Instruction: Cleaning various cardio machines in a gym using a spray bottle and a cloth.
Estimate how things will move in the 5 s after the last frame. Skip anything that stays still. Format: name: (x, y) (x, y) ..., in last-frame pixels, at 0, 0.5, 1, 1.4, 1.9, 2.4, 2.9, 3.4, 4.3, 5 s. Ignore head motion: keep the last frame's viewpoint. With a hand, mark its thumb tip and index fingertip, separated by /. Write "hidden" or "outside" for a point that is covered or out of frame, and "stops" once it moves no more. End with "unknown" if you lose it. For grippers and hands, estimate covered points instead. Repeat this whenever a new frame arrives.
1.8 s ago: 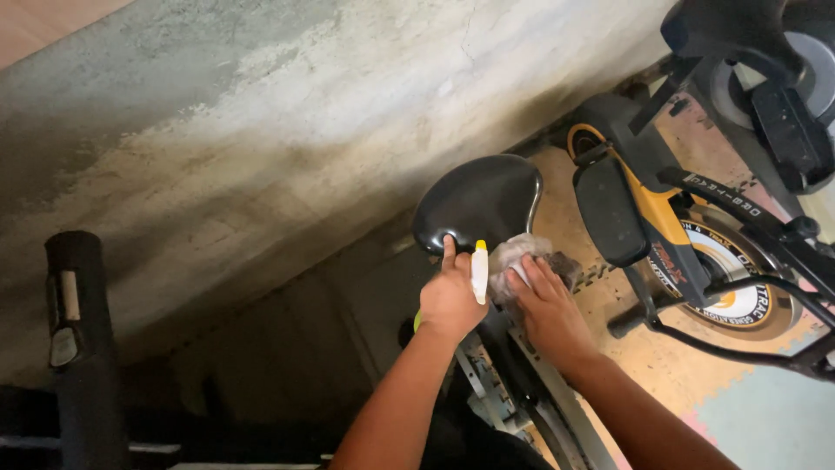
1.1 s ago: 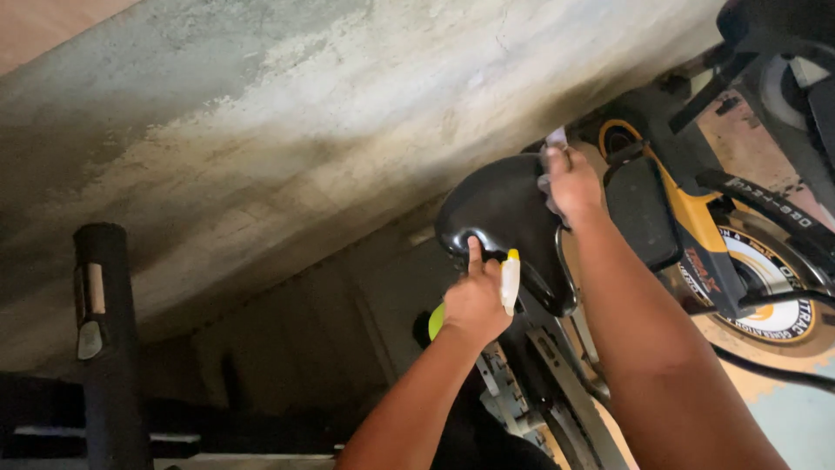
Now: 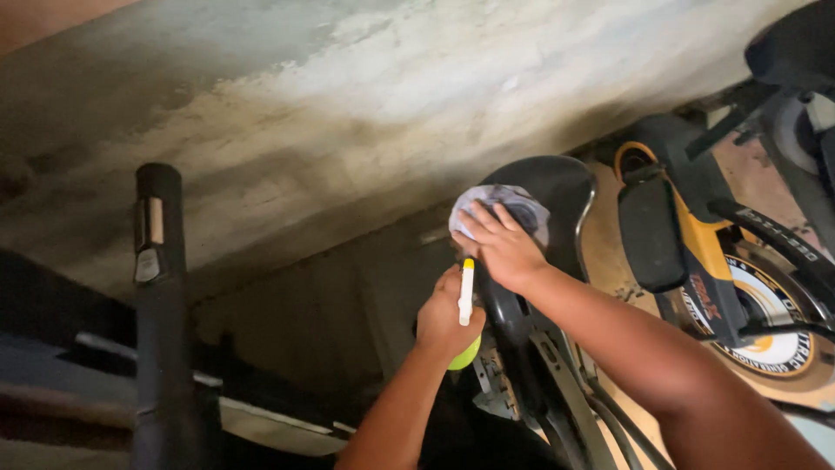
yellow-green spray bottle with white trigger head: (465, 317) (460, 312) (484, 301) (479, 296) (481, 290) (479, 289) (485, 286) (428, 333) (294, 467) (278, 457)
pale grey cleaning cloth: (500, 214) (487, 223) (562, 270) (537, 220) (485, 185) (565, 180) (569, 239) (544, 271) (122, 301) (139, 249)
left hand: (473, 307)/(462, 268) (468, 300)/(457, 258) (495, 292)/(484, 252) (489, 287)/(474, 244) (488, 286)/(482, 246) (486, 284)/(478, 246) (496, 278)/(477, 235) (439, 321)/(418, 283) (294, 442)/(245, 415) (246, 427)/(214, 407)
right hand: (476, 250)/(457, 230) (479, 273)/(461, 254) (572, 320)/(571, 318) (522, 276)/(507, 245) (488, 184)/(502, 184) (561, 194)/(590, 172) (562, 261)/(589, 226) (531, 265)/(532, 240) (145, 287)/(124, 286) (148, 221)/(128, 208)

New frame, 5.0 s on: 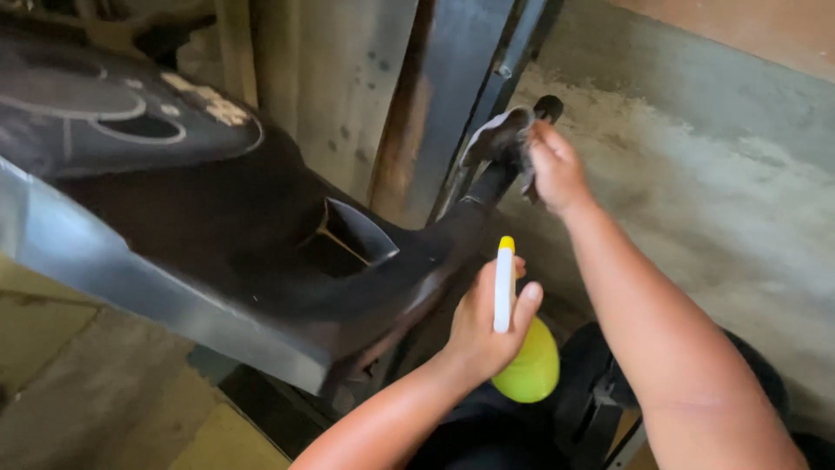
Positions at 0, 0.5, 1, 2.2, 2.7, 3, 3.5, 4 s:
yellow-green spray bottle with white trigger head: (515, 326) (535, 304) (521, 324) (522, 320) (520, 312) (518, 303) (536, 307) (534, 300)
pale grey cleaning cloth: (504, 144) (492, 180) (495, 176) (481, 187) (533, 177) (515, 200) (523, 165) (536, 128)
left hand: (535, 293)/(516, 262) (548, 262)/(524, 249) (536, 289)/(517, 269) (547, 294)/(527, 266) (544, 284)/(522, 256) (542, 276)/(521, 249) (561, 277)/(542, 254) (558, 272)/(541, 250)
right hand: (535, 141)/(531, 124) (495, 197)/(479, 189) (503, 194)/(489, 192) (507, 200)/(490, 193) (546, 151)/(533, 154) (513, 190)/(502, 193) (555, 193)/(532, 169) (550, 150)/(529, 134)

